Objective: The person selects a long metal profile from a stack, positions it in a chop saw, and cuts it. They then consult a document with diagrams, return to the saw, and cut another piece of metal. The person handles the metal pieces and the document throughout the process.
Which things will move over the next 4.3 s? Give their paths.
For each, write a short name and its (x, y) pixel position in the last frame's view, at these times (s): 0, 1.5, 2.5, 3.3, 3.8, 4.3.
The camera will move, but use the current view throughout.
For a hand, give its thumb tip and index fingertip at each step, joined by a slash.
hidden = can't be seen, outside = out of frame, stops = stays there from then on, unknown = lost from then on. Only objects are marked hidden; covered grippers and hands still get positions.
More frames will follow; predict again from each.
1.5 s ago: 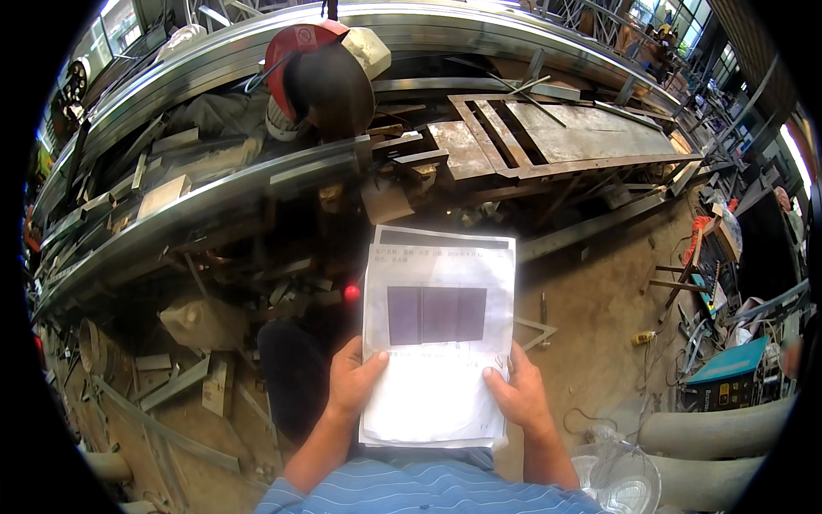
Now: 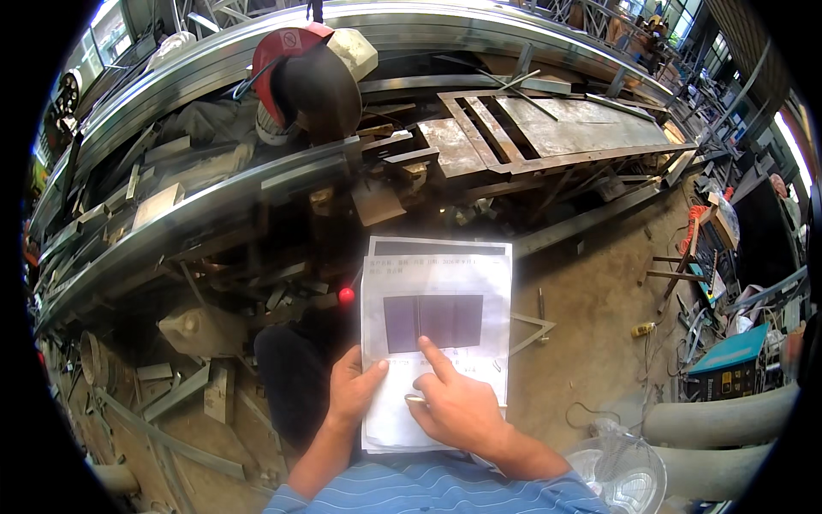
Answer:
stack of printed papers: (435, 344) (458, 341) (493, 346) hidden hidden hidden
thin pencil: (416, 398) hidden hidden (473, 244) (467, 243) (366, 276)
vise handwheel with three red knobs: (355, 283) (355, 283) (378, 271) (393, 257) (393, 258) (364, 249)
left hand: (385, 363)/(387, 349) (404, 359)/(406, 346) (353, 285)/(356, 299) (371, 278)/(374, 296) (376, 283)/(369, 283) (365, 293)/(364, 275)
right hand: (414, 403)/(433, 394) (508, 366)/(509, 344) (505, 361)/(508, 355) (423, 261)/(428, 261) (410, 253)/(424, 254) (333, 281)/(327, 250)

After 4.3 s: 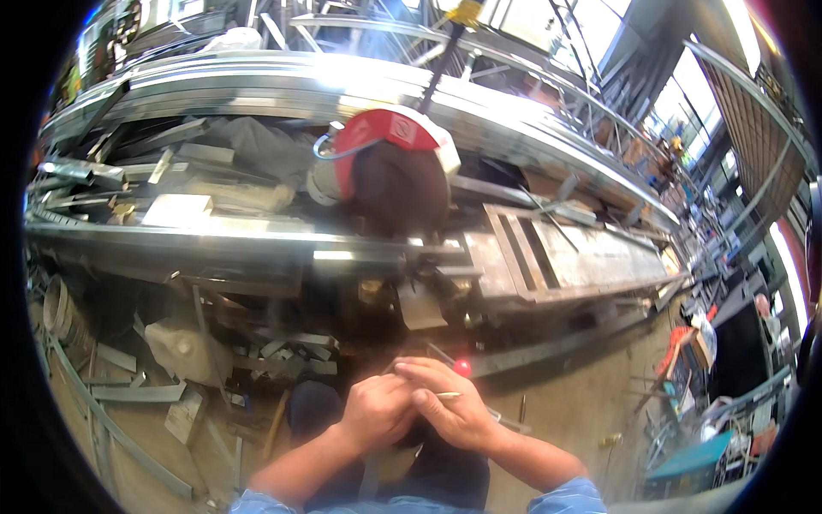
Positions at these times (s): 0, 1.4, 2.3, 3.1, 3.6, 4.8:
thin pencil: (442, 394) (248, 205) (247, 209) stops
long rectangular metal tube: (212, 244) (228, 251) (227, 255) stops
left hand: (423, 401)/(427, 387) (238, 214)/(237, 220) (238, 218)/(237, 222) stops
right hand: (415, 395)/(403, 362) outside outside stops

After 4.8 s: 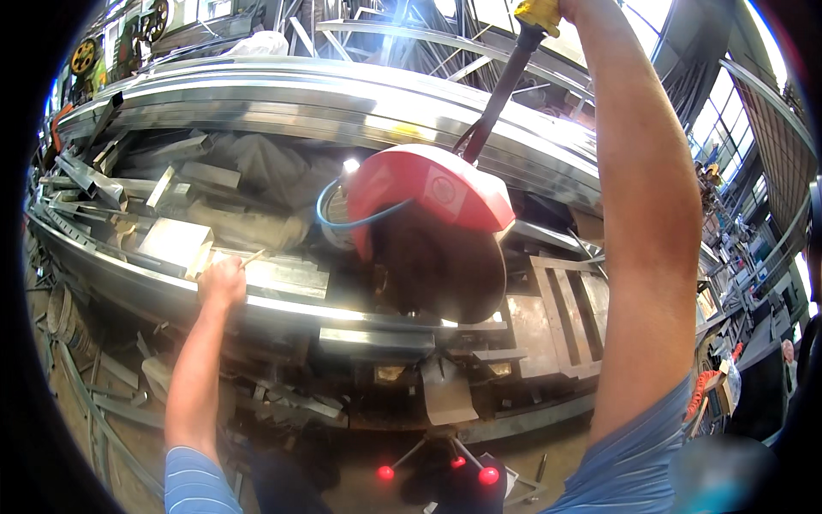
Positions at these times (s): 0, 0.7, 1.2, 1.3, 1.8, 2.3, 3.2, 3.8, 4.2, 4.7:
thin pencil: (252, 258) (251, 259) (252, 258) (254, 258) (252, 258) (251, 259) (261, 260) (254, 255) (412, 436) (373, 435)
vise handwheel with three red knobs: (439, 446) (439, 446) (439, 446) (439, 446) (439, 446) (439, 446) (439, 446) (435, 442) (445, 434) (412, 437)
chop saw head with red guard: (430, 225) (430, 226) (433, 226) (436, 227) (434, 227) (436, 227) (486, 213) (426, 224) stops
long rectangular metal tube: (224, 303) (224, 304) (226, 305) (227, 305) (224, 303) (225, 305) (249, 302) (244, 291) (233, 290) (233, 290)
left hand: (238, 268)/(237, 273) (236, 267)/(236, 271) (237, 267)/(237, 274) (237, 267)/(237, 274) (237, 268)/(237, 273) (237, 267)/(237, 273) (249, 264)/(255, 272) (245, 265)/(248, 267) (402, 445)/(397, 445) (387, 448)/(386, 459)
right hand: outside outside outside outside outside outside outside (484, 454)/(510, 414) (470, 456)/(480, 458) (438, 458)/(452, 454)

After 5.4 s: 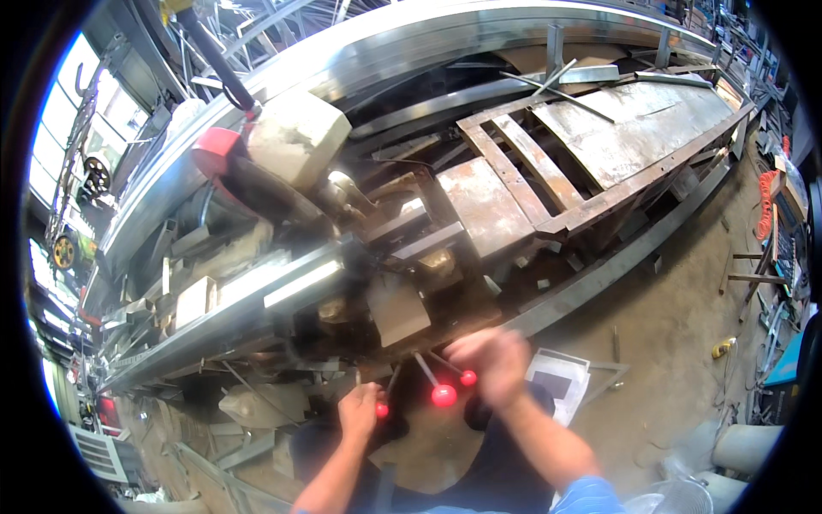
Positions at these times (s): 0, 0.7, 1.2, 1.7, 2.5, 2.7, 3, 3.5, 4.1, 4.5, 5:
thin pencil: (358, 378) hidden hidden hidden hidden hidden hidden (364, 356) (381, 350) stops
vise handwheel with three red knobs: (419, 365) (430, 362) (432, 367) (437, 370) (438, 363) (442, 360) (415, 365) stops
long rectangular metal tube: (238, 308) (231, 318) (232, 311) (272, 294) (262, 300) (259, 301) (238, 304) (232, 308) (232, 310) (228, 307) (221, 314)
short metal tube offcut: (306, 287) (306, 287) (306, 287) (306, 287) (306, 287) (306, 287) (306, 287) (306, 287) (286, 308) (277, 322) (232, 321)
left hand: (370, 383)/(378, 391) (252, 311)/(237, 292) (257, 306)/(244, 293) (277, 298)/(264, 286) (278, 294)/(270, 286) (284, 293)/(272, 281) (293, 286)/(279, 276) (350, 361)/(346, 355) (300, 324)/(288, 299) (292, 334)/(274, 319) (245, 337)/(224, 330)
right hand: (470, 350)/(444, 372) (449, 398)/(452, 392) (408, 429)/(413, 414) (383, 420)/(412, 423) (492, 376)/(498, 371) (486, 373)/(492, 353) (319, 290)/(311, 275) (321, 259)/(322, 256) stops

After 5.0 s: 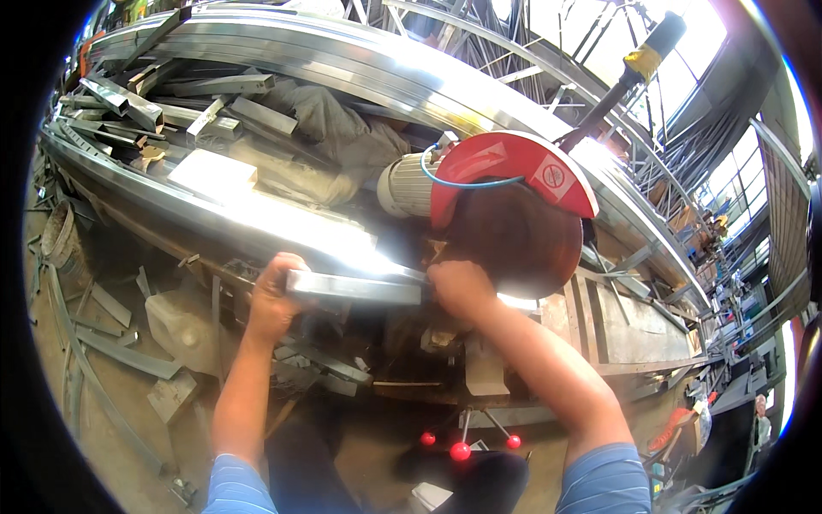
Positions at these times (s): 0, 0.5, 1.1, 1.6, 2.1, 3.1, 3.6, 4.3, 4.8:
long rectangular metal tube: (263, 234) (271, 240) (274, 245) (270, 246) (269, 247) (296, 252) (286, 258) stops
short metal tube offcut: (355, 289) (362, 283) (366, 274) (396, 285) (389, 286) (420, 288) (421, 286) (412, 290) (407, 289)
left hand: (320, 302)/(303, 277) (336, 299)/(320, 267) (336, 291)/(322, 259) (373, 289)/(365, 257) (385, 300)/(394, 266) (379, 306)/(402, 262) (370, 307)/(397, 265) (354, 301)/(372, 273) (354, 293)/(390, 262)
right hand: (442, 286)/(440, 284) (467, 318)/(467, 297) (446, 449)/(460, 440) (434, 397)/(442, 368) (424, 309)/(426, 280) (464, 341)/(480, 316) (513, 339)/(533, 311) (518, 327)/(517, 304) (515, 325)/(521, 304)

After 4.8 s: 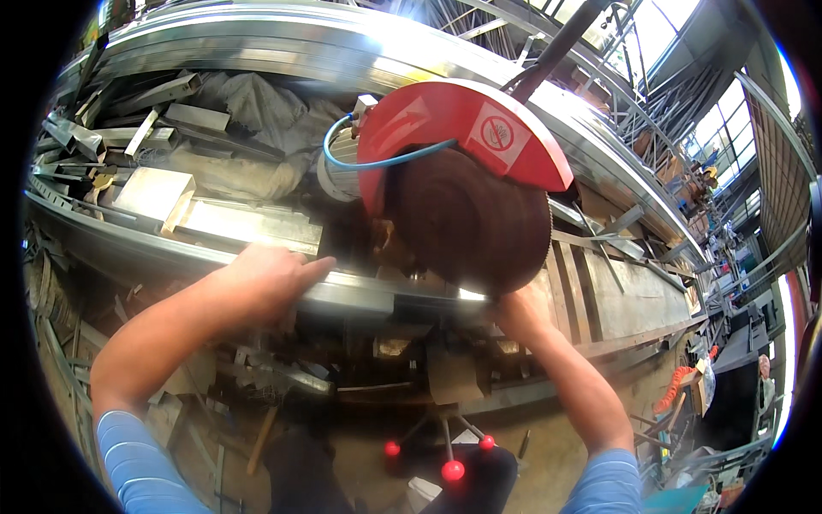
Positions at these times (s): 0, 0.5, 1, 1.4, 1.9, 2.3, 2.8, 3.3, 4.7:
short metal tube offcut: (331, 298) (308, 297) (367, 298) (389, 307) (386, 308) (388, 305) (390, 305) (376, 310) (377, 311)
left hand: (283, 305)/(321, 261) (278, 294)/(304, 270) (312, 317)/(339, 282) (347, 318)/(379, 282) (351, 322)/(380, 269) (350, 319)/(371, 269) (348, 319)/(386, 302) (334, 316)/(372, 307) (332, 317)/(365, 297)
right hand: (483, 313)/(489, 288) (480, 313)/(488, 292) (477, 311)/(488, 297) (478, 314)/(490, 300) (478, 312)/(490, 302) (478, 314)/(490, 299) (475, 311)/(483, 295) (477, 314)/(488, 293) (406, 442)/(421, 430)

